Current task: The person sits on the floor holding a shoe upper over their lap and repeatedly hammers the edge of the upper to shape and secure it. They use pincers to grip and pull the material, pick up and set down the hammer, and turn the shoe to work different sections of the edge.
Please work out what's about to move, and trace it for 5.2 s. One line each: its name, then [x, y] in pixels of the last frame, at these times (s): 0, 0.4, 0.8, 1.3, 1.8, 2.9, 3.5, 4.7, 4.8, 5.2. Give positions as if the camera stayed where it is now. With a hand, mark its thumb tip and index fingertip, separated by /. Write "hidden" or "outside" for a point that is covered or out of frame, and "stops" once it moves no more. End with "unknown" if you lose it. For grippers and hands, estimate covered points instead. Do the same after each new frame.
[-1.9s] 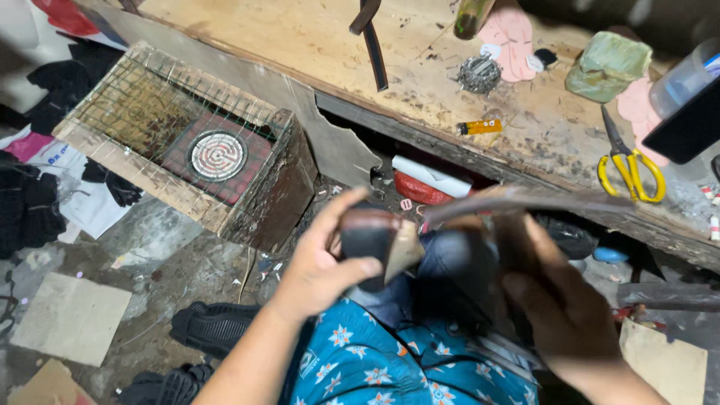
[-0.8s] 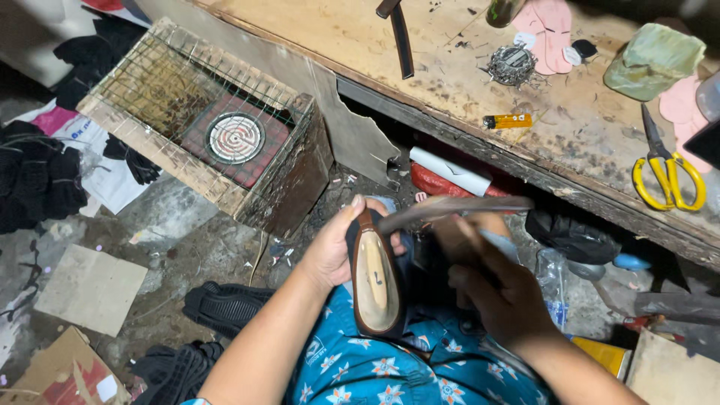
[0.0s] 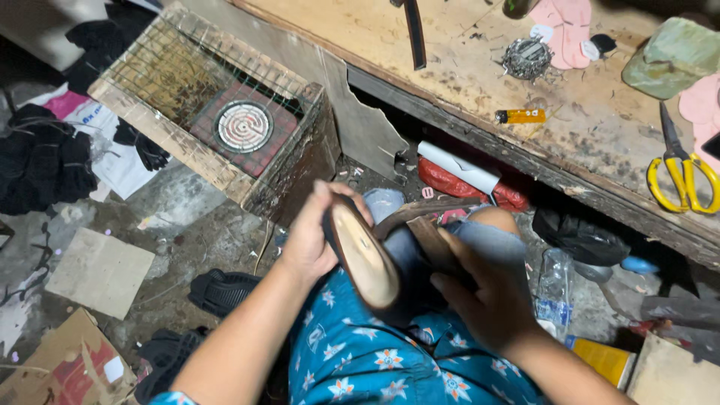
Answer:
black shoe upper on a wooden last: [367, 259] [412, 219] [407, 233] [433, 226] [432, 228] [422, 213] [435, 225] [439, 230] stops
wooden-handled cobbler's hammer: [441, 254] [484, 227] [456, 265] [519, 258] [511, 268] [505, 264] [532, 258] [536, 264] [540, 257] [531, 258]
left hand: [323, 188]/[349, 194] [362, 169]/[379, 176] [363, 177]/[376, 188] [419, 227]/[404, 208] [416, 235]/[401, 213] [425, 202]/[399, 196] [424, 229]/[398, 211] [421, 239]/[405, 217] stops
right hand: [435, 277]/[441, 227] [476, 257]/[486, 234] [444, 285]/[463, 271] [520, 280]/[535, 242] [502, 282]/[507, 248] [494, 279]/[501, 259] [528, 279]/[540, 247] [533, 281]/[544, 252] [538, 272]/[549, 244] [526, 268]/[519, 229]

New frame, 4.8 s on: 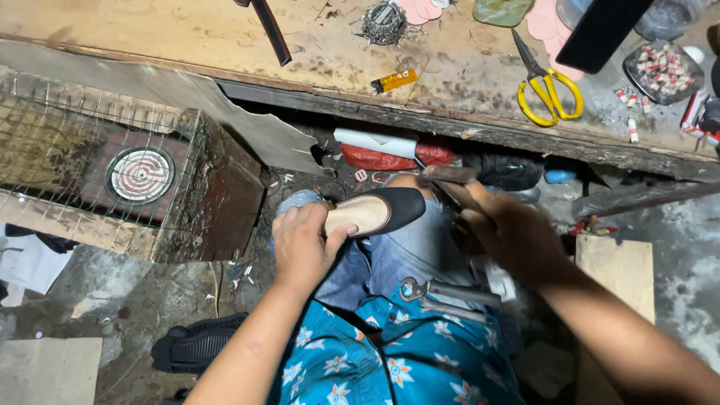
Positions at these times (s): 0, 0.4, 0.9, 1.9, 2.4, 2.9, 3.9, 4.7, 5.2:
black shoe upper on a wooden last: [368, 214] [368, 214] [370, 227] [370, 219] [366, 211] [366, 234] [365, 224] [377, 197] [381, 207]
wooden-handled cobbler's hammer: [466, 204] [454, 209] [473, 195] [457, 248] [443, 221] [433, 217] [476, 234] [458, 230] [455, 224]
left hand: [355, 228]/[334, 212] [354, 229]/[334, 212] [356, 258]/[339, 223] [354, 255]/[351, 196] [347, 245]/[348, 191] [354, 257]/[344, 207] [346, 258]/[338, 205] [353, 230]/[359, 172] [355, 241]/[361, 183]
right hand: [468, 218]/[469, 189] [453, 219]/[436, 186] [473, 210]/[470, 172] [454, 265]/[458, 240] [436, 234]/[429, 207] [436, 240]/[433, 200] [479, 237]/[466, 241] [449, 254]/[463, 205] [447, 241]/[459, 194]

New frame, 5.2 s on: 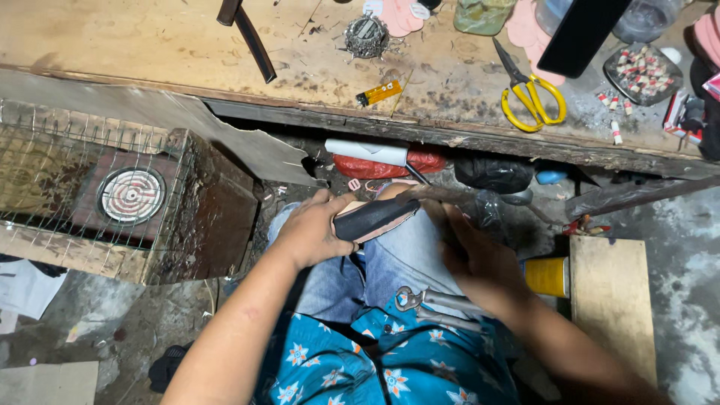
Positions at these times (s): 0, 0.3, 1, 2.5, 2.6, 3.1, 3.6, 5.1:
black shoe upper on a wooden last: [374, 218] [373, 218] [373, 219] [363, 223] [362, 225] [350, 228] [353, 227] [351, 217]
wooden-handled cobbler's hammer: [448, 233] [475, 215] [465, 226] [407, 259] [401, 247] [383, 255] [365, 268] [449, 212]
left hand: [349, 253]/[353, 195] [349, 254]/[352, 198] [348, 256]/[354, 199] [353, 257]/[360, 201] [357, 260]/[355, 196] [341, 262]/[311, 207] [340, 263]/[313, 209] [356, 239]/[323, 199]
right hand: [441, 250]/[450, 203] [471, 234]/[472, 199] [462, 253]/[471, 207] [414, 279]/[402, 232] [408, 276]/[397, 234] [394, 276]/[378, 229] [383, 283]/[362, 240] [450, 244]/[451, 225]

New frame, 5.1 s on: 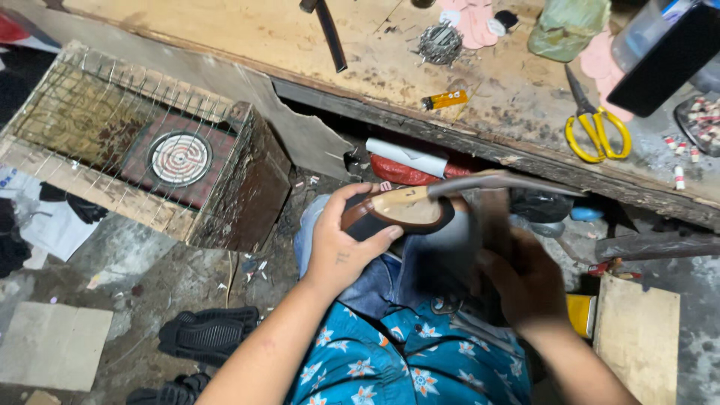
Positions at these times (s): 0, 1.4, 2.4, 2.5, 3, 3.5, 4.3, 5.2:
black shoe upper on a wooden last: [396, 213] [390, 235] [338, 210] [337, 210] [361, 210] [385, 247] [334, 209] [355, 225]
wooden-handled cobbler's hammer: [495, 225] [496, 267] [539, 146] [538, 143] [546, 139] stops
metal pincers: [467, 318] [467, 318] [467, 318] [467, 318] [467, 318] hidden hidden [396, 287]
left hand: [398, 234]/[371, 191] [411, 262]/[388, 188] [276, 178]/[305, 169] [275, 181]/[304, 170] [289, 200]/[323, 181] [375, 255]/[386, 226] [335, 213]/[328, 171] [365, 246]/[361, 193]
right hand: [485, 258]/[488, 240] [485, 287]/[479, 264] [542, 162]/[548, 136] [537, 155]/[543, 132] [436, 204]/[427, 186] [373, 195]/[371, 172] [486, 294]/[470, 269] [403, 276]/[388, 283]

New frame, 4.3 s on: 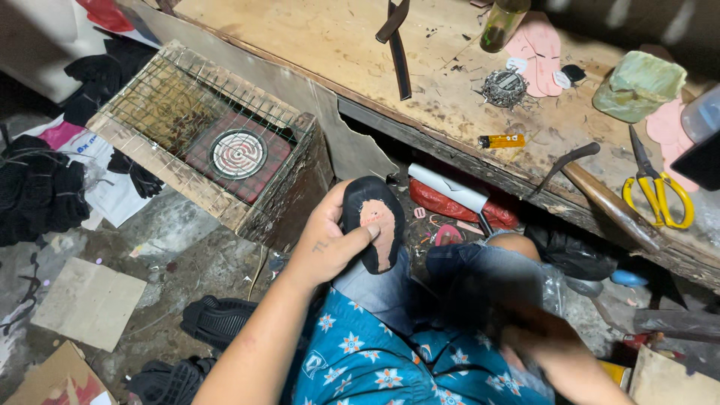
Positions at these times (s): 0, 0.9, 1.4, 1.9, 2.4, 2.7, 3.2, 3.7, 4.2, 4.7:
black shoe upper on a wooden last: [375, 225] [394, 244] [387, 239] [349, 213] [326, 239] [296, 270] [322, 322] [157, 234] [211, 219] [229, 153]
metal pincers: hidden [430, 312] [427, 284] [491, 341] [543, 145] stops
left hand: [376, 229]/[376, 189] [401, 266]/[405, 215] [392, 246]/[400, 222] [337, 190]/[344, 180] [304, 239]/[303, 220] [260, 280]/[272, 252] [280, 331]/[290, 318] [168, 278]/[171, 263] [205, 226]/[212, 220] [220, 179]/[234, 175]
right hand: [510, 339]/[495, 311] [431, 303]/[414, 307] [410, 292]/[398, 291] [460, 313]/[460, 317] [529, 154]/[553, 130] [496, 173]/[515, 153] [374, 313]/[369, 270] [523, 266]/[527, 251] [532, 276]/[541, 260] [532, 280]/[548, 269]

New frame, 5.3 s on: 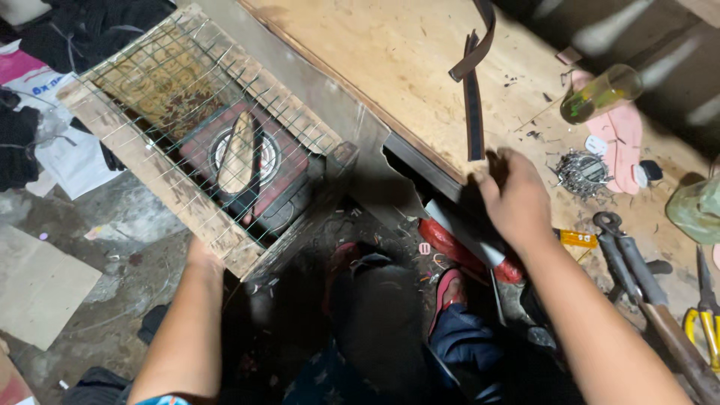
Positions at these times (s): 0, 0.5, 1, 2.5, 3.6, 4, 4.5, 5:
black shoe upper on a wooden last: [237, 164] [211, 188] [122, 342] outside stops
flat dark strap with brown edges: [474, 107] [525, 96] [542, 197] [400, 291] [459, 342] [452, 379] [454, 396] [455, 400]
yellow-handled scissors: [708, 309] [708, 309] [708, 309] [708, 309] [701, 310] [555, 390] [477, 384] [466, 375]
left hand: [211, 180]/[238, 182] [196, 222]/[202, 212] [58, 381]/[82, 332] [345, 255]/[355, 253] [419, 300]/[428, 302] [446, 320]/[454, 319] [452, 337]/[451, 353] [452, 343]/[452, 356]
right hand: [478, 171]/[502, 147] [562, 131]/[560, 118] [646, 243]/[659, 232] [475, 334]/[470, 318] [682, 328]/[719, 329] [545, 391]/[541, 358] [459, 397]/[451, 376] [453, 392]/[443, 374]

